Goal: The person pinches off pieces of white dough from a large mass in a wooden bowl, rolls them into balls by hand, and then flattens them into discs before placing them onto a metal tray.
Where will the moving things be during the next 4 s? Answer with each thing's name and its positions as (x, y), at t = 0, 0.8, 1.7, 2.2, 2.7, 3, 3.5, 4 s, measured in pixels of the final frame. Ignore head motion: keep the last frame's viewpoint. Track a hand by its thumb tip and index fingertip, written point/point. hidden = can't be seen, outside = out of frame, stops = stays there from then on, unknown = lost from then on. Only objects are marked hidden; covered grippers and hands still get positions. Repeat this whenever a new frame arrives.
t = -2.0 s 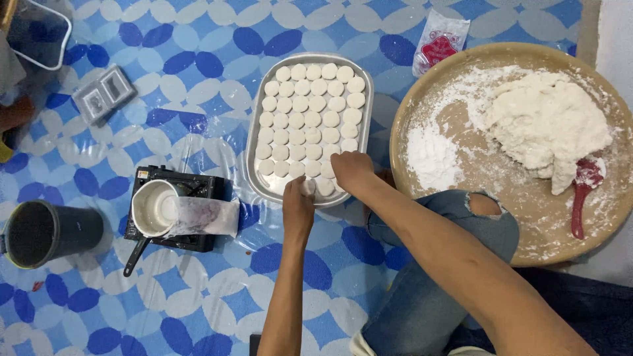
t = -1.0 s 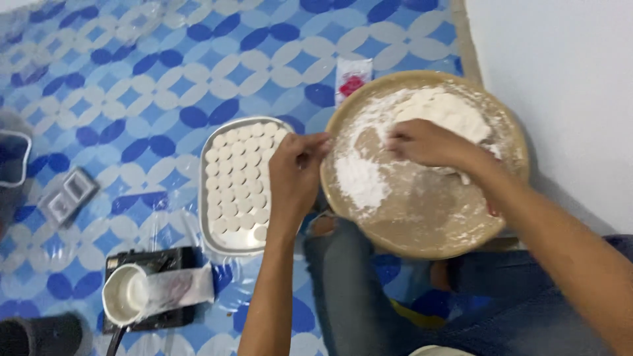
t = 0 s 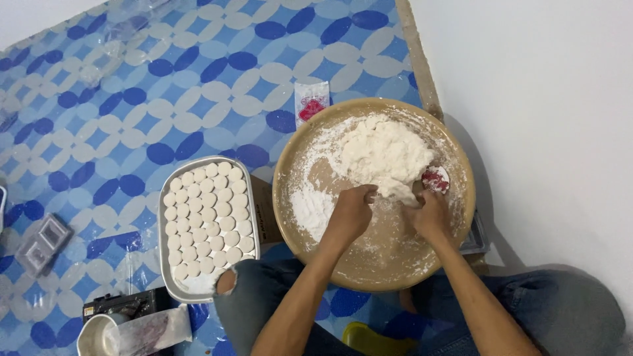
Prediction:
elongated strip of dough: (398, 192) (387, 223) (363, 207) (405, 212) (422, 214) (422, 216) stops
small dough ball: hidden hidden (421, 192) (421, 191) (419, 187) (386, 219) (387, 236) hidden
left hand: (365, 206)/(374, 190) (392, 242)/(391, 225) (367, 214)/(367, 198) (401, 235)/(404, 206) (429, 233)/(412, 189) (374, 172)/(401, 175) (405, 216)/(393, 174) (294, 204)/(346, 177)
right hand: (400, 210)/(416, 200) (387, 228)/(390, 211) (424, 209)/(425, 179) (426, 195)/(430, 181) (432, 186)/(431, 179) (390, 224)/(394, 210) (411, 187)/(400, 172) (334, 225)/(349, 166)

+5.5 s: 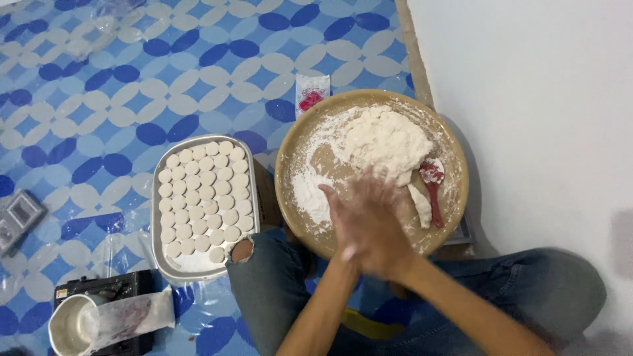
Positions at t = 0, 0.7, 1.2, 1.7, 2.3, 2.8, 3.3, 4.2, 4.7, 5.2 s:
left hand: (338, 189)/(390, 179) (338, 201)/(383, 190) (338, 238)/(347, 218) (340, 192)/(390, 197) (345, 191)/(395, 196) (325, 188)/(374, 171) (329, 192)/(369, 190) (353, 200)/(391, 204) (355, 227)/(367, 206) (343, 215)/(372, 185)
right hand: (335, 244)/(326, 190) (342, 251)/(332, 197) (347, 242)/(337, 200) (411, 223)/(379, 167) (346, 255)/(353, 196) (349, 261)/(344, 201) (337, 273)/(325, 221) (347, 274)/(327, 218) (388, 241)/(359, 196) (342, 250)/(342, 194)

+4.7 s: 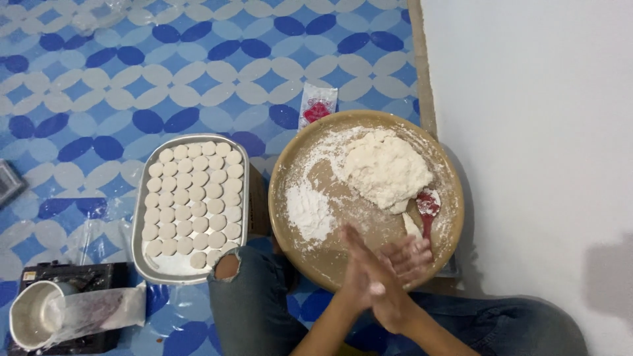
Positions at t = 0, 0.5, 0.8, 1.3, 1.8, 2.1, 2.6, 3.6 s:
left hand: (348, 250)/(364, 232) (339, 240)/(371, 211) (356, 253)/(391, 236) (314, 223)/(360, 204) (319, 214)/(363, 208) (343, 240)/(364, 231) (343, 226)/(391, 222) (319, 225)/(359, 240)
right hand: (385, 281)/(359, 226) (334, 278)/(341, 219) (343, 299)/(328, 240) (344, 264)/(338, 222) (349, 234)/(351, 209) (335, 254)/(339, 216) (361, 230)/(376, 188) (314, 296)/(314, 234)

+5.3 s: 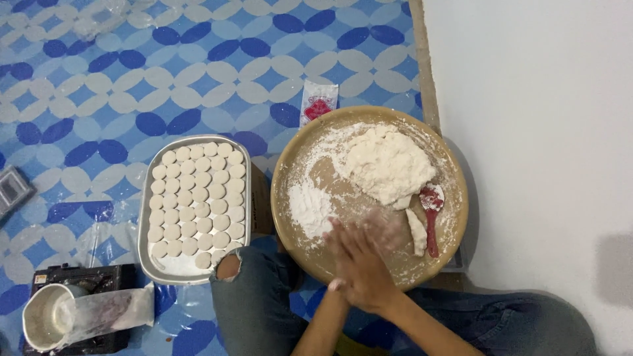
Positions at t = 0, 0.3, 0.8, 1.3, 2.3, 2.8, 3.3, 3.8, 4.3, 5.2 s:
small dough ball: hidden hidden hidden (380, 228) hidden hidden hidden hidden (361, 230) hidden
left hand: (326, 258)/(336, 223) (344, 220)/(377, 230) (305, 219)/(356, 198) (363, 229)/(363, 223) (398, 274)/(393, 245) (392, 250)/(374, 220) (389, 258)/(387, 226) (382, 245)/(367, 217) (348, 229)/(347, 216) (364, 257)/(365, 238)
right hand: (342, 248)/(344, 208) (356, 227)/(360, 189) (372, 210)/(381, 178) (373, 246)/(380, 224) (402, 251)/(401, 237) (394, 248)/(389, 236) (397, 243)/(390, 232) (395, 249)/(392, 233) (362, 251)/(365, 231) (374, 264)/(379, 242)

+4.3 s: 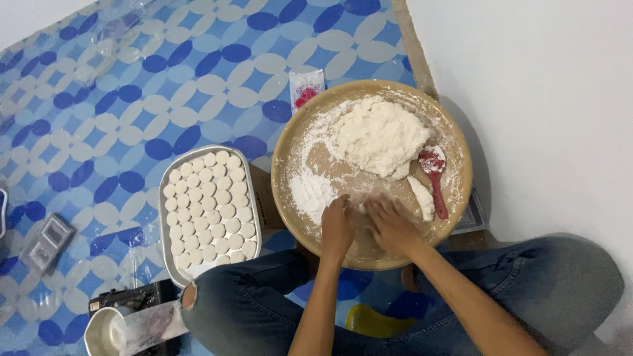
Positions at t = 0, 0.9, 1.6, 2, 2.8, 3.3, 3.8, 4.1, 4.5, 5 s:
small dough ball: (363, 208) hidden (373, 216) hidden hidden hidden hidden (362, 227) (362, 222) (362, 216)
left hand: (351, 209)/(348, 197) (370, 234)/(368, 215) (397, 245)/(372, 216) (385, 219)/(355, 198) (378, 224)/(372, 202) (374, 222)/(366, 199) (412, 249)/(409, 224) (367, 242)/(353, 219) (378, 238)/(375, 206) (363, 213)/(361, 205)
right hand: (368, 229)/(367, 208) (383, 239)/(385, 216) (396, 223)/(391, 216) (395, 219)/(390, 211) (395, 217)/(388, 192) (395, 225)/(396, 199) (407, 205)/(405, 203) (395, 216)/(395, 221) (394, 215)/(397, 225) (379, 220)/(378, 212)

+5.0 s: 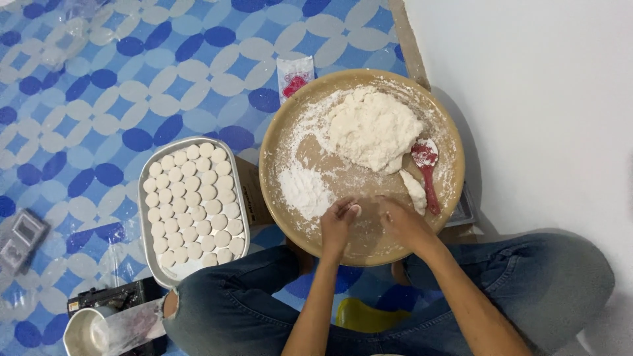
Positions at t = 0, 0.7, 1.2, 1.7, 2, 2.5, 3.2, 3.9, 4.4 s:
small dough ball: (355, 210) (364, 207) (361, 207) (368, 213) (368, 213) (367, 209) stops
left hand: (357, 207)/(354, 199) (363, 208)/(357, 196) (366, 213)/(354, 194) (372, 219)/(356, 191) (371, 219)/(346, 187) (370, 217)/(346, 187) (364, 209)/(356, 192) (367, 209)/(359, 200) (368, 210)/(364, 203)
right hand: (374, 215)/(372, 206) (369, 219)/(364, 203) (365, 220)/(362, 198) (365, 211)/(361, 205) (363, 219)/(362, 201) (363, 217)/(363, 193) (370, 207)/(371, 187) (371, 202)/(373, 193) (369, 200)/(369, 189)

